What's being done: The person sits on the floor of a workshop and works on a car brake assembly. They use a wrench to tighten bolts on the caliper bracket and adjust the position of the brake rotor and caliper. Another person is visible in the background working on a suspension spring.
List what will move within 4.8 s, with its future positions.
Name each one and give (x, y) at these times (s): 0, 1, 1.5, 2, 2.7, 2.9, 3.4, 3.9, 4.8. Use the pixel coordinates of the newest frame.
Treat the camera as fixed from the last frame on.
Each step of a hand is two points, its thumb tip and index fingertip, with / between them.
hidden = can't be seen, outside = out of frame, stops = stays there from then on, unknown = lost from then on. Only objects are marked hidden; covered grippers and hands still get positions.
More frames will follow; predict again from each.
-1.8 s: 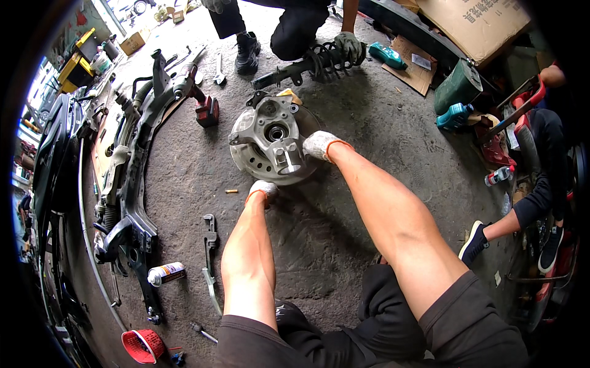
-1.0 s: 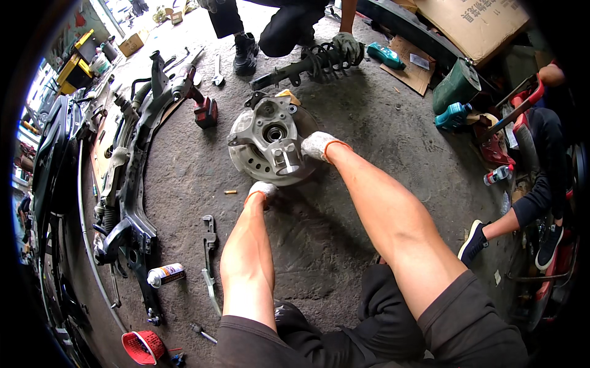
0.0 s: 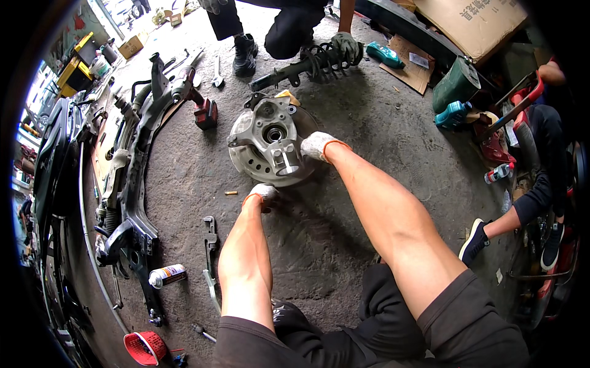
right hand: (307, 148)/(309, 151) (302, 145)/(302, 147) (300, 136)/(301, 136) (297, 137)/(297, 135) (295, 136)/(297, 136) (298, 135)/(307, 143) (292, 129)/(308, 142) (292, 130)/(308, 141) (293, 136)/(307, 145)

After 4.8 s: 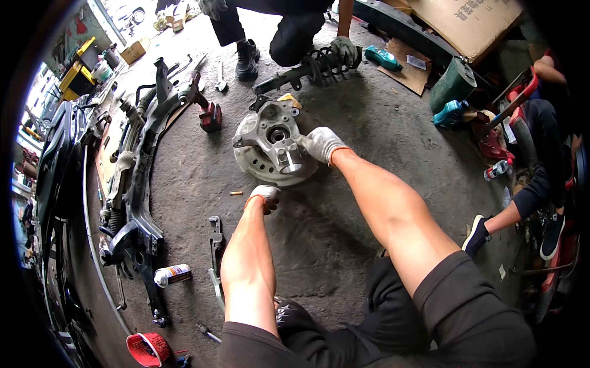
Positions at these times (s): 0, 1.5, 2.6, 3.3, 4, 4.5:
right hand: (295, 137)/(309, 146) (295, 136)/(308, 144) (297, 138)/(307, 148) (294, 139)/(308, 148) (305, 160)/(305, 156) (292, 161)/(291, 161)

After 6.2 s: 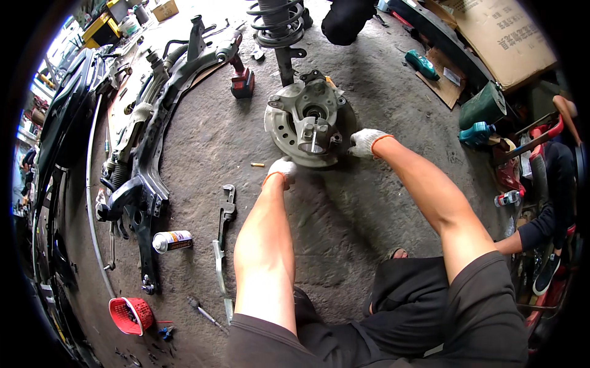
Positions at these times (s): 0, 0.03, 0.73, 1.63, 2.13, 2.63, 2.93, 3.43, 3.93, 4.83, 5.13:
left hand: (296, 164)/(297, 161) (294, 164)/(295, 161) (300, 174)/(299, 177) (312, 175)/(311, 174) (312, 176)/(310, 176) (305, 174)/(303, 179) (307, 174)/(304, 179) (308, 173)/(306, 176) (311, 173)/(309, 176) (307, 173)/(306, 175) (296, 169)/(294, 171)
right hand: (347, 152)/(355, 145) (348, 151)/(355, 146) (340, 150)/(341, 143) (345, 160)/(345, 155) (347, 167)/(348, 162) (340, 172)/(343, 166) (341, 171)/(342, 164) (339, 164)/(336, 161) (347, 146)/(334, 147) (331, 174)/(333, 166) (319, 169)/(326, 164)

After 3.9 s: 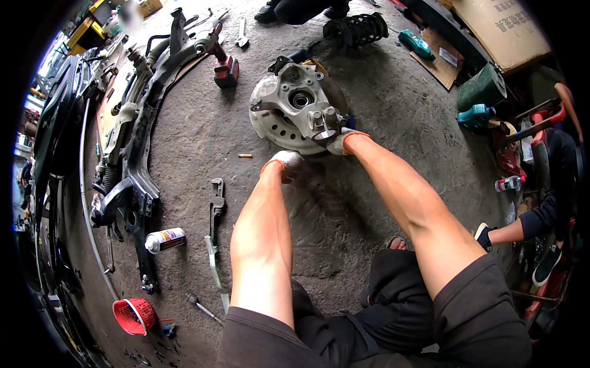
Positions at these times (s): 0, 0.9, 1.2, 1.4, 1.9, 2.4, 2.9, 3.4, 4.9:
silver steering knuckle with brake rotor assembly: (298, 108) (296, 108) (297, 107) (305, 107) (295, 108) (308, 101) (291, 109) (295, 105) (294, 109)
left hand: (304, 161)/(303, 164) (301, 161)/(300, 163) (289, 158)/(287, 159) (294, 153)/(294, 155) (293, 152)/(292, 154) (294, 151)/(294, 147) (289, 156)/(289, 156) (286, 161)/(288, 149) (289, 148)/(288, 154)
right hand: (343, 131)/(329, 133) (326, 161)/(328, 152) (312, 156)/(320, 150) (325, 155)/(322, 145) (330, 146)/(322, 139) (333, 146)/(327, 141) (336, 144)/(317, 147) (321, 160)/(327, 158) (337, 143)/(326, 136)

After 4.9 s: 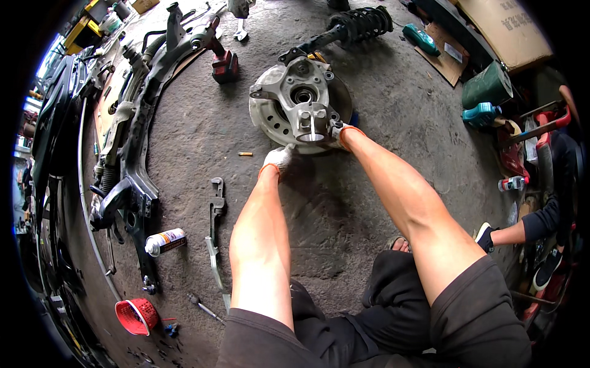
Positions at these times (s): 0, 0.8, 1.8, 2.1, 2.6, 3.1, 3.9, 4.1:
left hand: (293, 145)/(292, 151) (296, 147)/(298, 153) (298, 153)/(298, 154) (304, 155)/(301, 160) (286, 134)/(289, 138) (285, 127)/(289, 130) (277, 126)/(283, 133) (284, 121)/(288, 133)
right hand: (342, 140)/(331, 133) (329, 143)/(332, 144) (333, 147)/(336, 144) (329, 147)/(333, 141) (333, 122)/(341, 129) (331, 126)/(332, 132) (339, 141)/(337, 139) (340, 129)/(335, 132)

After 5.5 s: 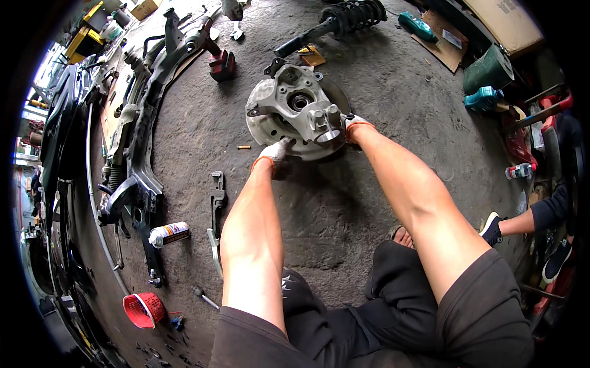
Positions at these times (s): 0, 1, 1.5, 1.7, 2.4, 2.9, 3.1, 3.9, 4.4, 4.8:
silver steering knuckle with brake rotor assembly: (298, 111) (299, 110) (298, 105) (297, 112) (281, 120) (292, 113) stops
left hand: (283, 139)/(288, 147) (279, 142)/(285, 159) (289, 153)/(293, 161) (306, 149)/(306, 164) (296, 156)/(296, 173) (295, 141)/(297, 159) (272, 138)/(277, 153) (262, 141)/(273, 144) stops
right hand: (328, 123)/(333, 123) (340, 143)/(325, 145) (344, 141)/(342, 135) (333, 132)/(335, 125) (320, 125)/(324, 123) (330, 118)/(336, 123) (332, 117)/(337, 123) (340, 118)/(342, 121) (338, 114)/(337, 118) (339, 111)/(336, 116)

